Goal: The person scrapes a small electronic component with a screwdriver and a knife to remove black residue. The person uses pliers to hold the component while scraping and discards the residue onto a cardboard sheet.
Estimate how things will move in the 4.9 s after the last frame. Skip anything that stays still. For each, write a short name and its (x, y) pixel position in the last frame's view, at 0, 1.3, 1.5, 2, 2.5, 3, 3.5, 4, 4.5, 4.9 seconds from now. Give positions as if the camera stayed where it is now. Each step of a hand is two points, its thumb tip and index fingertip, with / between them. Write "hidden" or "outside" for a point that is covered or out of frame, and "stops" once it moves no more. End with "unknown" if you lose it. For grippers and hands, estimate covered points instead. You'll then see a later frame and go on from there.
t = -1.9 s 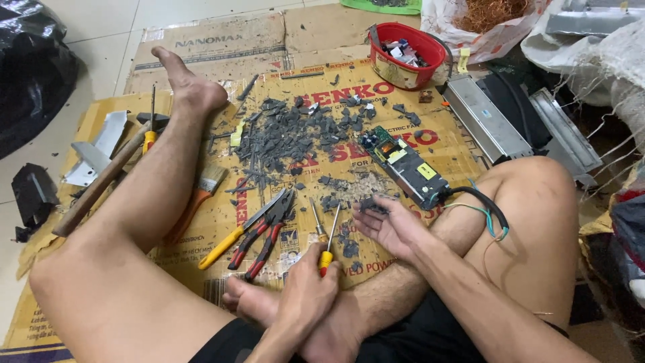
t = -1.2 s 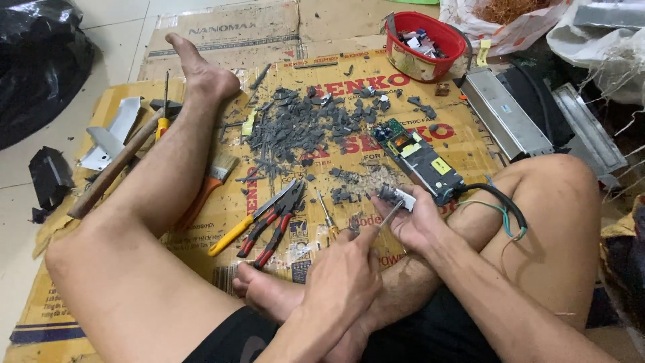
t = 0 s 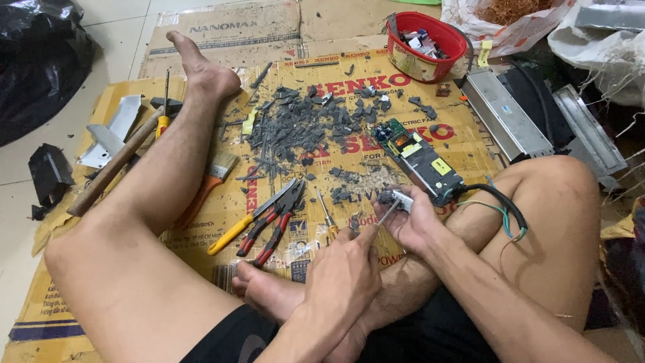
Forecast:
yellow and red handled screwdriver: (369, 238) (370, 243) (368, 242) (374, 254) (367, 248) (364, 241) (349, 230) (354, 239) stops
left hand: (367, 252)/(372, 231) (368, 234)/(380, 227) (366, 242)/(369, 252) (376, 243)/(385, 259) (367, 237)/(374, 255) (367, 240)/(362, 247) (354, 242)/(342, 233) (363, 250)/(346, 246) (358, 228)/(365, 248) (363, 239)/(350, 250)

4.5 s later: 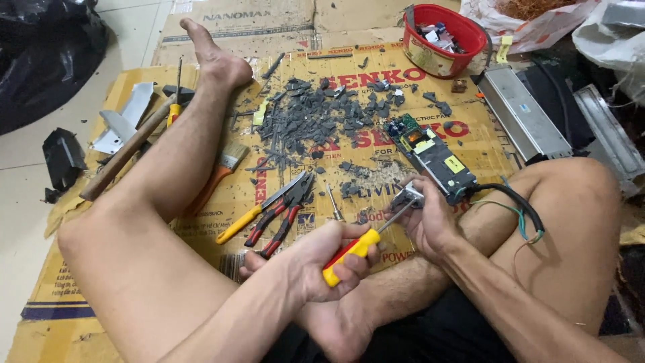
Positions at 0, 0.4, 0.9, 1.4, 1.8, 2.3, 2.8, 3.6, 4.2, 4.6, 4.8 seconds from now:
yellow and red handled screwdriver: (369, 239) (369, 240) (355, 235) (356, 241) (357, 250) (360, 242) (360, 242) (361, 244) (355, 241) stops
left hand: (371, 225)/(378, 246) (376, 237)/(362, 247) (360, 246)/(342, 233) (371, 260)/(352, 246) (359, 234)/(357, 255) (360, 234)/(354, 260) (362, 242)/(354, 263) (383, 259)/(358, 254) (368, 257)/(351, 249) (375, 245)/(360, 243) (370, 242)/(357, 247)

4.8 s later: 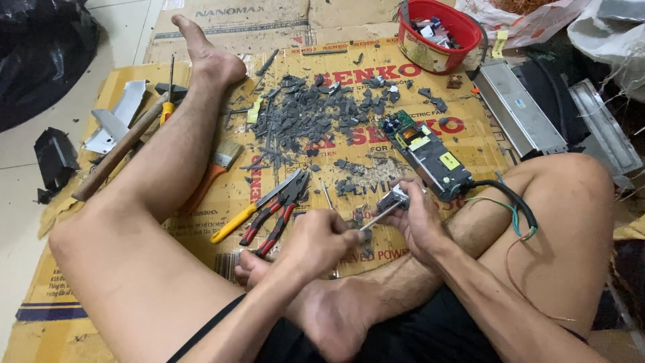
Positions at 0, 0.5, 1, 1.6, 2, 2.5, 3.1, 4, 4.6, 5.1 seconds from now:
yellow and red handled screwdriver: (349, 237) (349, 242) (355, 257) (339, 241) (343, 244) (339, 243) (335, 240) (348, 237) (349, 239) (335, 231)
left hand: (361, 240)/(348, 245) (363, 251)/(351, 242) (370, 241)/(374, 238) (357, 236)/(356, 244) (362, 233)/(363, 242) (364, 230)/(358, 238) (361, 221)/(359, 228) (380, 226)/(375, 231) (383, 222)/(376, 233) (358, 210)/(356, 218)
right hand: (403, 182)/(396, 184) (400, 183)/(394, 185) (399, 183)/(392, 186) (398, 184)/(390, 186) (395, 184)/(387, 187) (396, 185)/(389, 187) (394, 185)/(388, 186) (393, 186)/(384, 190) (392, 187)/(384, 189) (401, 179)/(395, 184)

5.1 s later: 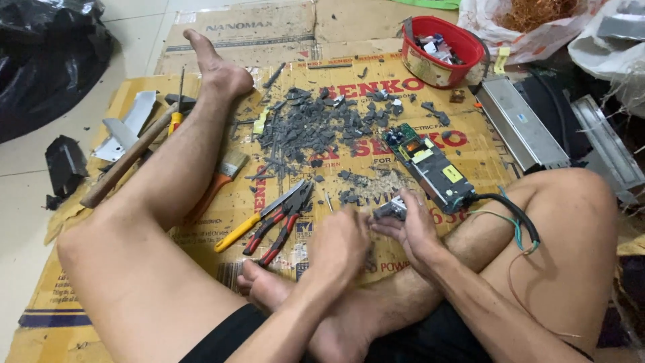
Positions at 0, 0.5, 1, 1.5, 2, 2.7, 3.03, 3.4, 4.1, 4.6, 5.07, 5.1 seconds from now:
small metal electronic component with black residue: (390, 209) (398, 213) (396, 217) (398, 221) (406, 212) (412, 213) (407, 209) (377, 217) (379, 215) (373, 218) (384, 212) (384, 212)
yellow and red handled screwdriver: (339, 242) (323, 249) stops
small amber handled screwdriver: (330, 206) (330, 206) (330, 206) (330, 206) (330, 206) (330, 206) (330, 206) (330, 206) (330, 206) (296, 249) stops
left hand: (362, 222)/(360, 230) (391, 213)/(390, 209) (387, 223)/(385, 218) (383, 229)/(381, 220) (389, 178)/(386, 188) (427, 160)/(408, 168) (400, 207)/(393, 208) (365, 230)/(366, 220) (354, 261)/(352, 258) stops
right hand: (404, 192)/(399, 197) (391, 186)/(389, 196) (394, 191)/(390, 201) (402, 200)/(396, 208) (429, 191)/(413, 203) (434, 186)/(421, 199) (400, 200)/(391, 213) (369, 213)/(369, 219) (375, 214)/(372, 225) (370, 217)/(371, 232) (372, 212)/(388, 220) (372, 214)/(386, 219)

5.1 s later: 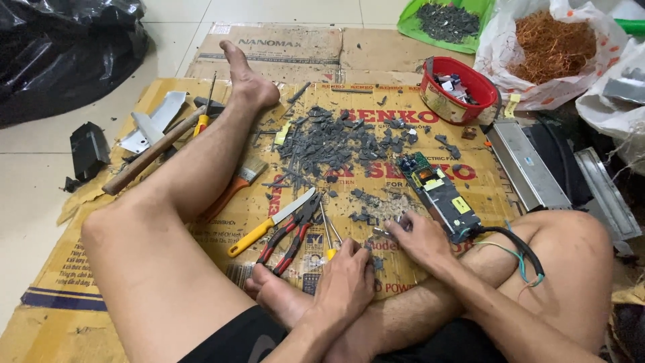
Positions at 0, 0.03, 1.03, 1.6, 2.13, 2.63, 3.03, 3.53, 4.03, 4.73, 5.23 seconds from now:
small amber handled screwdriver: (341, 242) (341, 242) (368, 256) (372, 252) (375, 249) (372, 243) (359, 213) (361, 245) (362, 252) (368, 262) (368, 262)
left hand: (368, 265)/(365, 267) (368, 265)/(365, 266) (368, 253)/(355, 248) (364, 257)/(363, 251) (363, 253)/(365, 262) (383, 239)/(376, 244) (364, 222)/(353, 217) (360, 249)/(354, 252) (354, 250)/(357, 256) (357, 231)/(355, 227) (358, 230)/(360, 232)
right hand: (388, 224)/(401, 233) (388, 225)/(400, 232) (381, 237)/(391, 243) (384, 240)/(386, 238) (389, 239)/(389, 235) (388, 246)/(386, 238) (386, 240)/(391, 235) (388, 245)/(396, 238) (389, 242)/(399, 211) (387, 242)/(397, 217) (386, 242)/(397, 217)

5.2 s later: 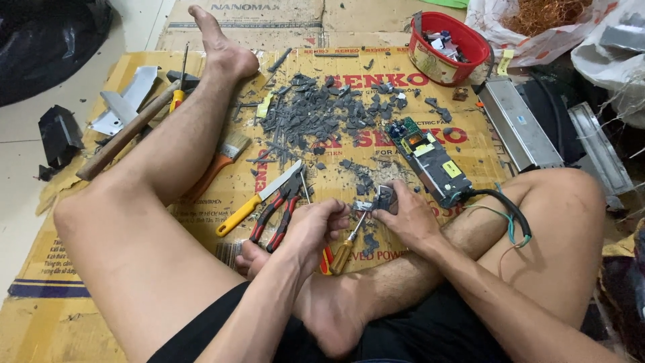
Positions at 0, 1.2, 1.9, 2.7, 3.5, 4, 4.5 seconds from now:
small metal electronic component with black residue: (384, 199) (385, 194) (373, 191) (371, 187) (382, 184) stops
red and black pliers: (281, 205) (281, 205) (285, 198) (300, 194) (326, 192) (330, 190) (341, 202)
left hand: (343, 207)/(345, 208) (342, 211)/(341, 208) (299, 218)/(277, 203) (301, 197)/(296, 195) (297, 203)/(309, 184) (303, 200)/(314, 188) (327, 221)/(318, 220)
right hand: (374, 216)/(385, 190) (374, 209)/(392, 183) (368, 192)/(366, 182) (358, 193)/(363, 192) (380, 196)/(381, 188) stops

